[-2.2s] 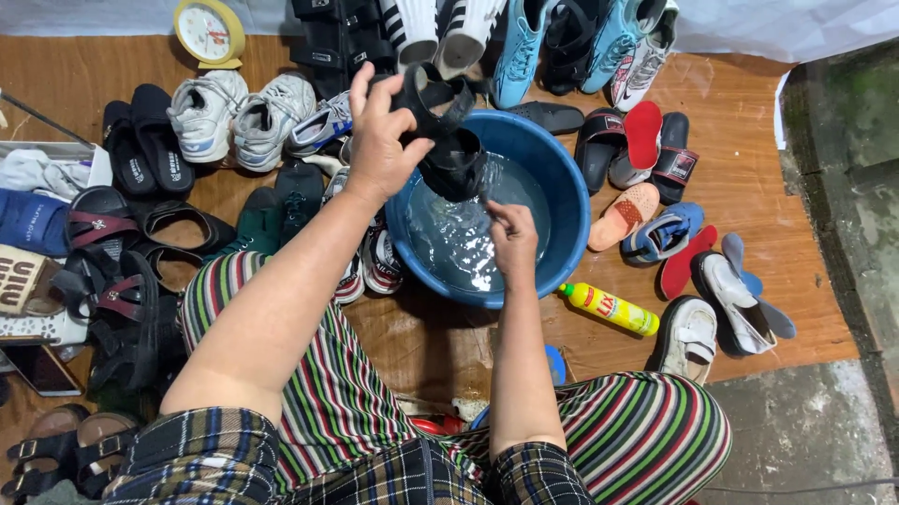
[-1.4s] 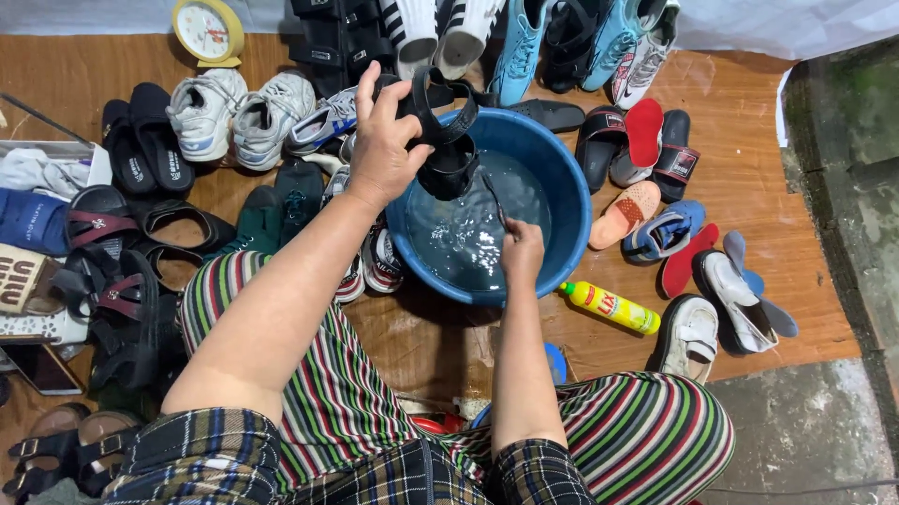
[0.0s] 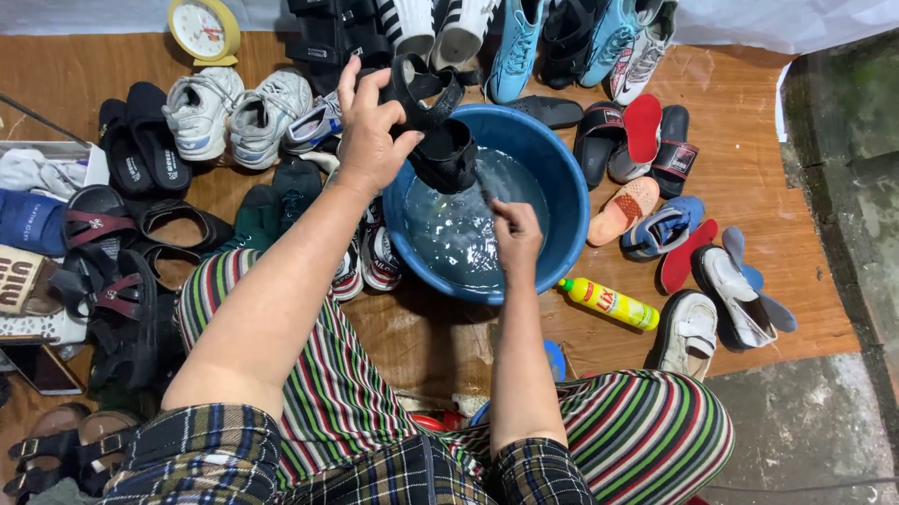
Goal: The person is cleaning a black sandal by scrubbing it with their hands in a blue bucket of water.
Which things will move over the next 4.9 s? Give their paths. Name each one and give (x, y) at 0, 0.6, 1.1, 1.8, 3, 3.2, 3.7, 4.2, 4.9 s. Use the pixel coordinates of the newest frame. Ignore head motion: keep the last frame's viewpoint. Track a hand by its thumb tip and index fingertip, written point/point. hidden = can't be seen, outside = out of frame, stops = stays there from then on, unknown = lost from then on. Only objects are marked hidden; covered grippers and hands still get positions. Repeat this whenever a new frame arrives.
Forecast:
black strapped sandal: (433, 128) (433, 130) (430, 139) (451, 163) (469, 139) (444, 135) (430, 139) (425, 148) (442, 146)
toothbrush-style scrub brush: (486, 195) (483, 198) (488, 222) (498, 161) (523, 157) (515, 125) (482, 163) (501, 152) (491, 155)
left hand: (417, 132)/(399, 133) (419, 137)/(407, 140) (419, 150)/(414, 146) (441, 173)/(437, 158) (454, 147)/(442, 145) (434, 141)/(421, 131) (409, 136)/(386, 139) (409, 147)/(385, 146) (430, 166)/(378, 109)
right hand: (497, 216)/(494, 205) (492, 224)/(491, 214) (509, 244)/(505, 236) (518, 155)/(515, 169) (552, 164)/(541, 167) (560, 145)/(547, 141) (515, 189)/(493, 164) (532, 182)/(514, 156) (511, 172)/(490, 144)

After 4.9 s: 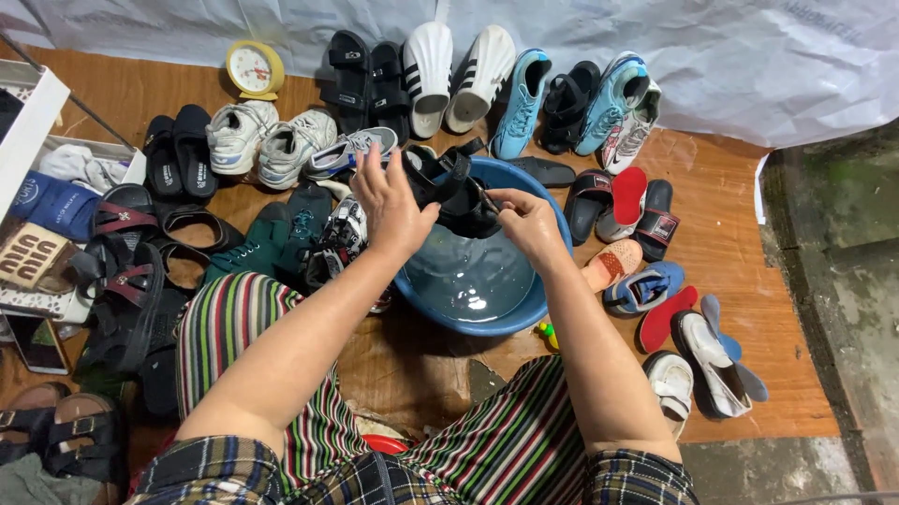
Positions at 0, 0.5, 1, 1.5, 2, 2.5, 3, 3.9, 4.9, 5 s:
black strapped sandal: (448, 189) (436, 234) (459, 165) (458, 176) (456, 168) (454, 163) (470, 180) (472, 194) (450, 204) (448, 207)
toothbrush-style scrub brush: (490, 202) (480, 220) (513, 194) (509, 178) (538, 183) (526, 186) (526, 177) (518, 207) hidden hidden
left hand: (436, 206)/(397, 152) (461, 183)/(436, 218) (454, 165)/(461, 153) (481, 204)/(484, 194) (474, 200)/(478, 192) (459, 171)/(465, 166) (449, 148)/(458, 143) (450, 146)/(466, 152) (459, 163)/(460, 169) (462, 167)/(464, 175)
right hand: (507, 218)/(490, 193) (498, 235)/(477, 214) (536, 224)/(525, 200) (529, 221)/(521, 189) (555, 228)/(549, 199) (541, 227)/(537, 195) (545, 223)/(539, 192) (527, 224)/(516, 207) (558, 261)/(555, 261) (536, 280)/(539, 285)

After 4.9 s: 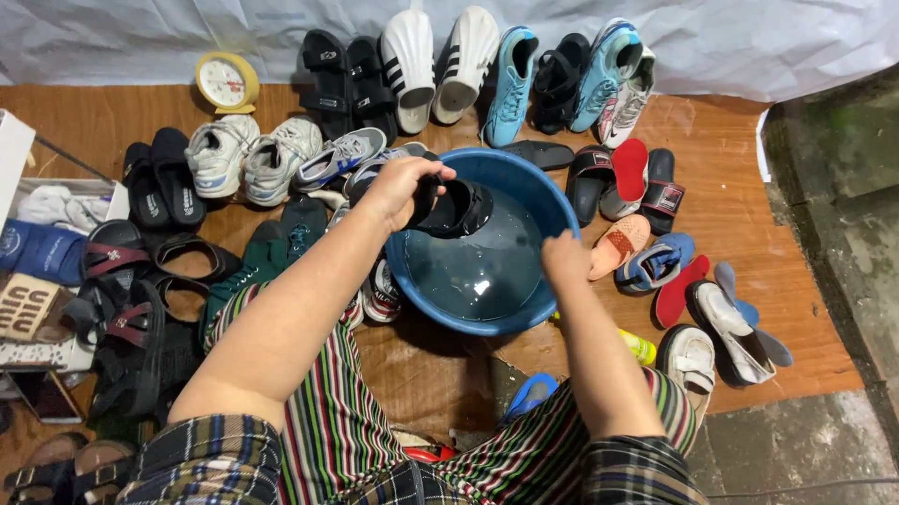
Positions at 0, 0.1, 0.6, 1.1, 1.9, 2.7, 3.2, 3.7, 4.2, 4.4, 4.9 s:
black strapped sandal: (435, 205) (434, 208) (433, 206) (434, 189) (436, 183) (438, 166) (466, 185) (484, 215) (457, 204) (452, 198) (452, 183)
toothbrush-style scrub brush: hidden hidden (522, 230) (505, 213) (517, 193) (523, 178) (522, 185) hidden hidden hidden (516, 223)
left hand: (439, 162)/(441, 167) (444, 165)/(446, 172) (438, 159)/(443, 171) (428, 143)/(437, 156) (421, 135)/(438, 149) (495, 209)/(485, 211) (509, 247)/(492, 241) (431, 218)/(473, 150) (438, 231)/(439, 169) (435, 224)/(434, 163) (435, 211)/(426, 154)
right hand: (555, 247)/(552, 247) (536, 269)/(539, 273) (558, 245)/(543, 236) (531, 231)/(513, 213) (550, 222)/(535, 200) (501, 207)/(522, 197) (516, 216)/(527, 215) (515, 225)/(521, 226) (548, 260)/(546, 273) (506, 293)/(510, 298) (548, 254)/(534, 236)

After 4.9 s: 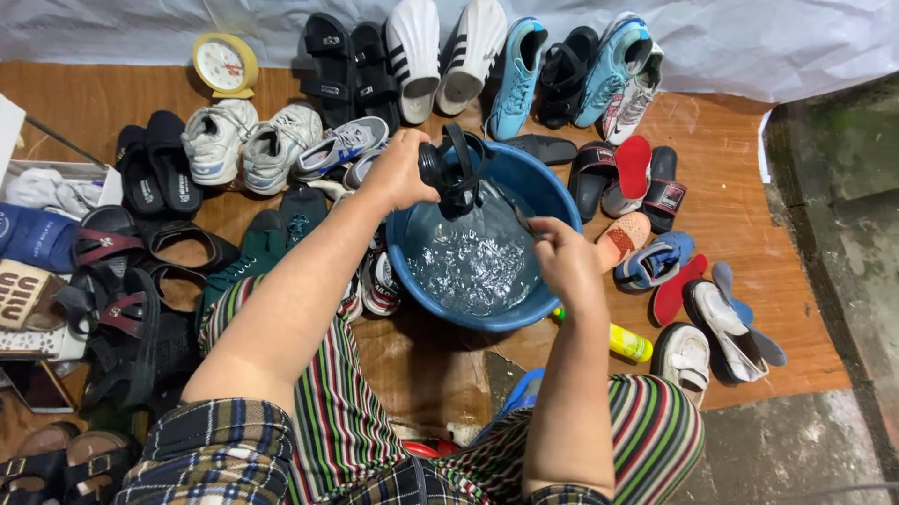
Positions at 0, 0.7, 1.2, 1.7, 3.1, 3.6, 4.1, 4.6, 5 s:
black strapped sandal: (452, 171) (469, 168) (462, 168) (457, 164) (442, 154) (444, 170) (437, 176) stops
toothbrush-style scrub brush: (517, 213) (470, 215) (499, 204) (514, 212) (524, 202) (494, 218) (482, 225) (471, 231) (475, 231)
left hand: (435, 199)/(426, 141) (442, 205)/(445, 151) (444, 202)/(431, 143) (441, 199)/(428, 135) (419, 181)/(409, 112) (420, 192)/(419, 122) (412, 199)/(413, 131) (409, 192)/(404, 126) (414, 188)/(404, 128)
right hand: (548, 245)/(534, 227) (470, 249)/(469, 217) (507, 244)/(504, 218) (513, 241)/(515, 213) (522, 239)/(529, 218) (499, 240)/(498, 219) (499, 292)/(499, 296) (477, 253)/(478, 237) (482, 251)/(482, 236)

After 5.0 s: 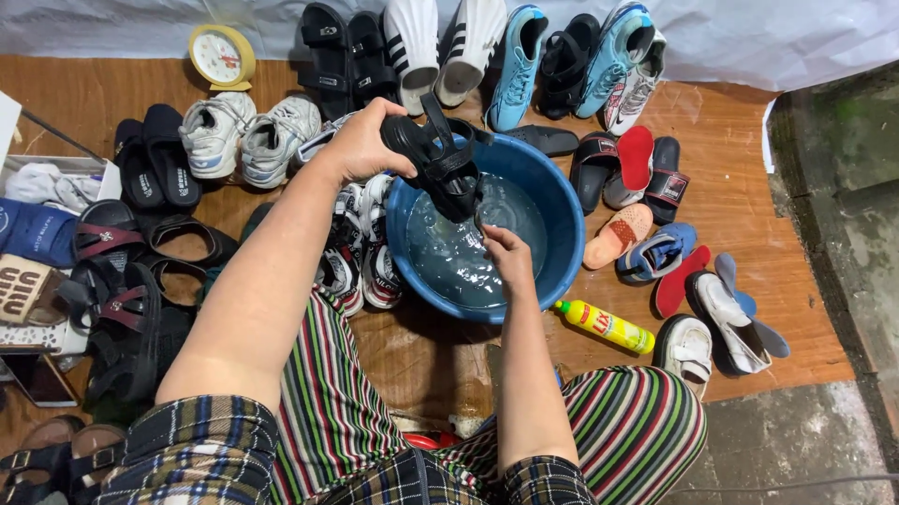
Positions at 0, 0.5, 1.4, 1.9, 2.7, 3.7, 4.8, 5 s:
black strapped sandal: (433, 164) (432, 167) (439, 172) (463, 217) (472, 224) (490, 214) (496, 215) (497, 208)
toothbrush-style scrub brush: (478, 222) (471, 272) (524, 207) (479, 188) (479, 185) (488, 177) (455, 202) (487, 195)
left hand: (414, 178)/(404, 116) (425, 168)/(395, 137) (438, 189)/(411, 142) (461, 237)/(464, 183) (489, 202)/(479, 203) (463, 205)/(477, 184) (447, 224)/(448, 206) (461, 226)/(470, 198)
right hand: (484, 242)/(484, 226) (499, 282)/(496, 286) (506, 238)/(509, 230) (478, 226)/(473, 225) (458, 236)/(462, 231) (524, 212)/(522, 213) (533, 216)/(526, 217) (522, 214)/(524, 215)

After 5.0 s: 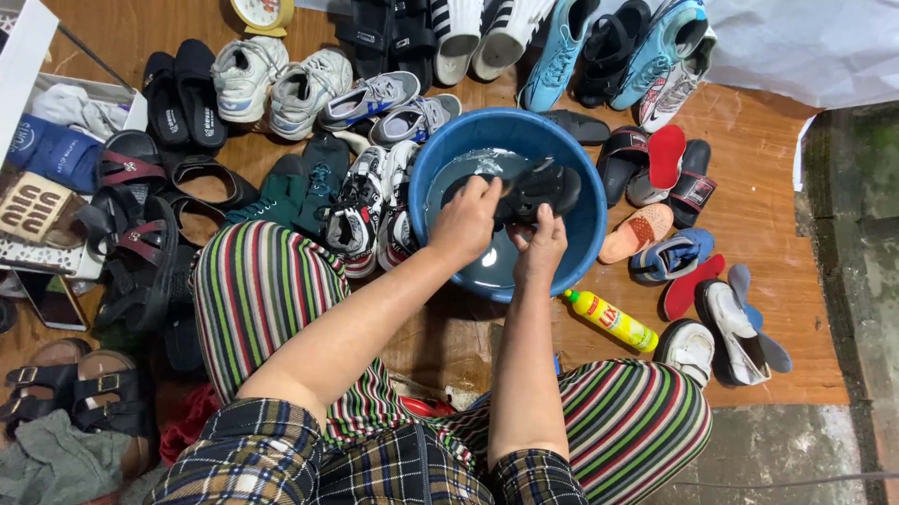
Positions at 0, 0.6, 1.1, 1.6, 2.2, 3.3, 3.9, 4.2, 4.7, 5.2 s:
black strapped sandal: (523, 194) (516, 193) (540, 192) (545, 191) (548, 192) (566, 189) (573, 193) (576, 185) (564, 190) (570, 196)
toothbrush-style scrub brush: (517, 178) (529, 188) (520, 195) (505, 182) (462, 171) (474, 171) (481, 174) (491, 164) (547, 202) (527, 194)
left hand: (485, 208)/(498, 180) (489, 213)/(510, 190) (488, 217)/(496, 192) (475, 203)/(484, 181) (437, 195)/(441, 183) (448, 197)/(451, 178) (451, 202)/(455, 184) (472, 204)/(473, 180) (504, 227)/(521, 206) (489, 220)/(500, 203)
right hand: (548, 203)/(548, 204) (558, 206)/(554, 205) (579, 205)/(573, 207) (589, 206)/(579, 212) (594, 212)/(585, 217) (607, 216)/(597, 224) (609, 217)/(600, 228) (625, 220)/(603, 224) (626, 223)/(599, 213) (623, 226)/(603, 217)

